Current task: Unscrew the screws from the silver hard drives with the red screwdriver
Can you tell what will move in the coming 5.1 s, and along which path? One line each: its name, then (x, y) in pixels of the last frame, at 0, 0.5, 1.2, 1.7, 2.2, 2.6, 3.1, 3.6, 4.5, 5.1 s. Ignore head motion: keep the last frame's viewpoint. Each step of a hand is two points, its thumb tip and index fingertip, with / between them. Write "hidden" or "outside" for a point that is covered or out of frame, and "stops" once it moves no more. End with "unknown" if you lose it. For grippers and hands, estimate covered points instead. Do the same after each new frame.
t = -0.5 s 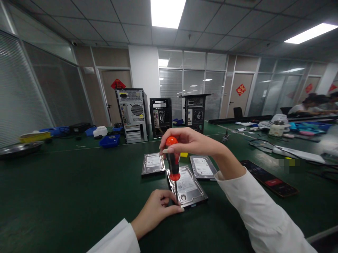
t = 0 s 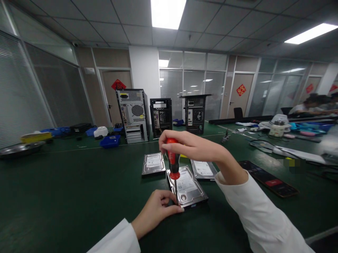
right hand: (165, 148)/(163, 153) (164, 157)/(160, 155) (161, 149)/(157, 152) (156, 155)/(159, 149) (164, 146)/(158, 154) (158, 154)/(165, 151) (167, 148)/(165, 150) (166, 160)/(164, 153) (160, 163)/(163, 158) (168, 146)/(170, 142)

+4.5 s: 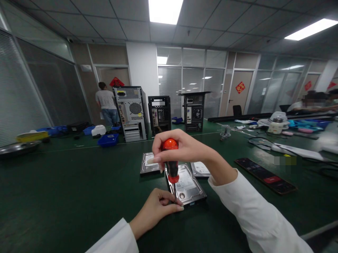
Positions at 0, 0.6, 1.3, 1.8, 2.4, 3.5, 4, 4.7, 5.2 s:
right hand: (156, 163)/(159, 158) (164, 145)/(167, 140) (172, 136)/(156, 147) (175, 131)/(158, 147) (176, 131)/(164, 150) (167, 144)/(168, 147) (179, 131)/(166, 151) (172, 141)/(171, 149) (178, 135)/(161, 141)

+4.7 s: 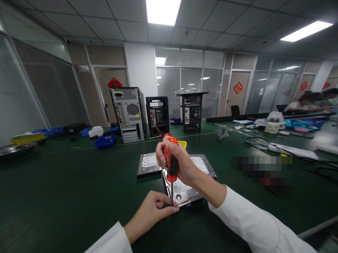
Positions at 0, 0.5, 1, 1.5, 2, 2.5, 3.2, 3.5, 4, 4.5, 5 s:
left hand: (181, 209)/(176, 211) (179, 209)/(173, 207) (178, 212)/(173, 208) (177, 214)/(173, 205) (163, 196)/(170, 194) (157, 201)/(160, 206) stops
right hand: (165, 143)/(165, 151) (171, 137)/(155, 143) (167, 146)/(164, 145) (168, 143)/(160, 141) (169, 149)/(169, 139) (169, 146)/(167, 141) (176, 137)/(163, 146) (170, 140)/(165, 144) (168, 141)/(168, 143) (165, 147)/(165, 144) (166, 143)/(171, 147)

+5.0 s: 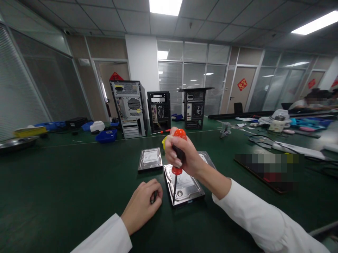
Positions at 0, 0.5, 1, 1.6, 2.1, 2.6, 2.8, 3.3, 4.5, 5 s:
red and black screwdriver: (178, 162) (196, 136) (200, 138) (193, 158) (203, 147) (193, 140) (193, 139) (187, 142) (186, 141) (183, 134)
yellow plastic tray: (165, 143) (165, 143) (176, 141) (174, 139) (176, 142) (177, 142) (179, 144) (176, 144) (175, 142) (174, 141)
left hand: (156, 198)/(161, 201) (154, 183)/(158, 176) (168, 147)/(171, 139) (172, 150)/(173, 149) (174, 156)/(175, 158) (174, 153)/(175, 155) (176, 159)/(176, 153) (173, 153)/(172, 153) (176, 150)/(175, 149) (179, 145)/(179, 143)
right hand: (169, 138)/(174, 143) (193, 118)/(197, 124) (194, 138)/(194, 140) (191, 158)/(190, 153) (195, 155)/(194, 144) (188, 142)/(189, 139) (188, 141)/(189, 138) (186, 144)/(186, 140) (185, 143)/(185, 138) (182, 137)/(182, 134)

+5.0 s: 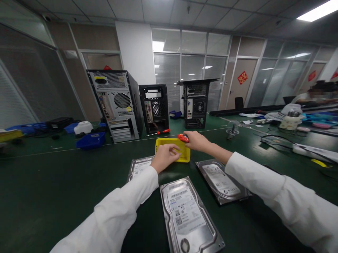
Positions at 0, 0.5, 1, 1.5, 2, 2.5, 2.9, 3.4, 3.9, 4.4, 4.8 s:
red and black screwdriver: (185, 139) (188, 139) (190, 143) (188, 148) (242, 128) (215, 139) (214, 146) (214, 149) (234, 134) (236, 135) (235, 137)
left hand: (180, 155)/(180, 152) (187, 167)/(188, 167) (182, 159)/(181, 156) (180, 163)/(181, 161) (206, 191)/(209, 189) (207, 194)/(203, 176) (207, 205)/(203, 181) (205, 203)/(204, 181) (214, 210)/(216, 207) (211, 209)/(213, 208) (211, 202)/(211, 207)
right hand: (183, 143)/(183, 138) (187, 146)/(187, 143) (186, 146)/(186, 141) (184, 149)/(184, 142) (230, 106)/(224, 102) (211, 118)/(215, 126) (206, 128)/(211, 135) (203, 131)/(207, 138) (217, 116)/(225, 127) (219, 115)/(228, 128) (219, 118)/(223, 125)

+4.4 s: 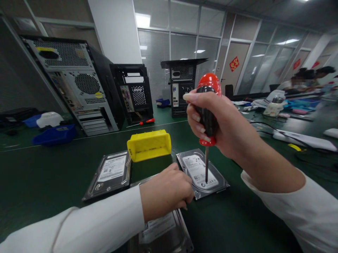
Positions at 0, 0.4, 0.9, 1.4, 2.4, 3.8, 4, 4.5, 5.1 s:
red and black screwdriver: (208, 124) (207, 127) (202, 132) (185, 148) (184, 145) (202, 129) (201, 131) (206, 128) (196, 139)
left hand: (184, 209)/(186, 208) (185, 201)/(184, 206) (174, 192)/(175, 192) (179, 203)/(176, 201) (179, 202)/(177, 198) (186, 201)/(183, 197) (190, 206)/(185, 200) (186, 187)/(182, 184) (176, 201)/(180, 186)
right hand: (186, 94)/(198, 113) (184, 97)/(192, 109) (188, 93)/(199, 112) (163, 119)/(175, 129) (163, 120)/(173, 127) (185, 100)/(196, 116) (183, 100)/(195, 119) (189, 96)/(199, 111) (182, 106)/(192, 125)

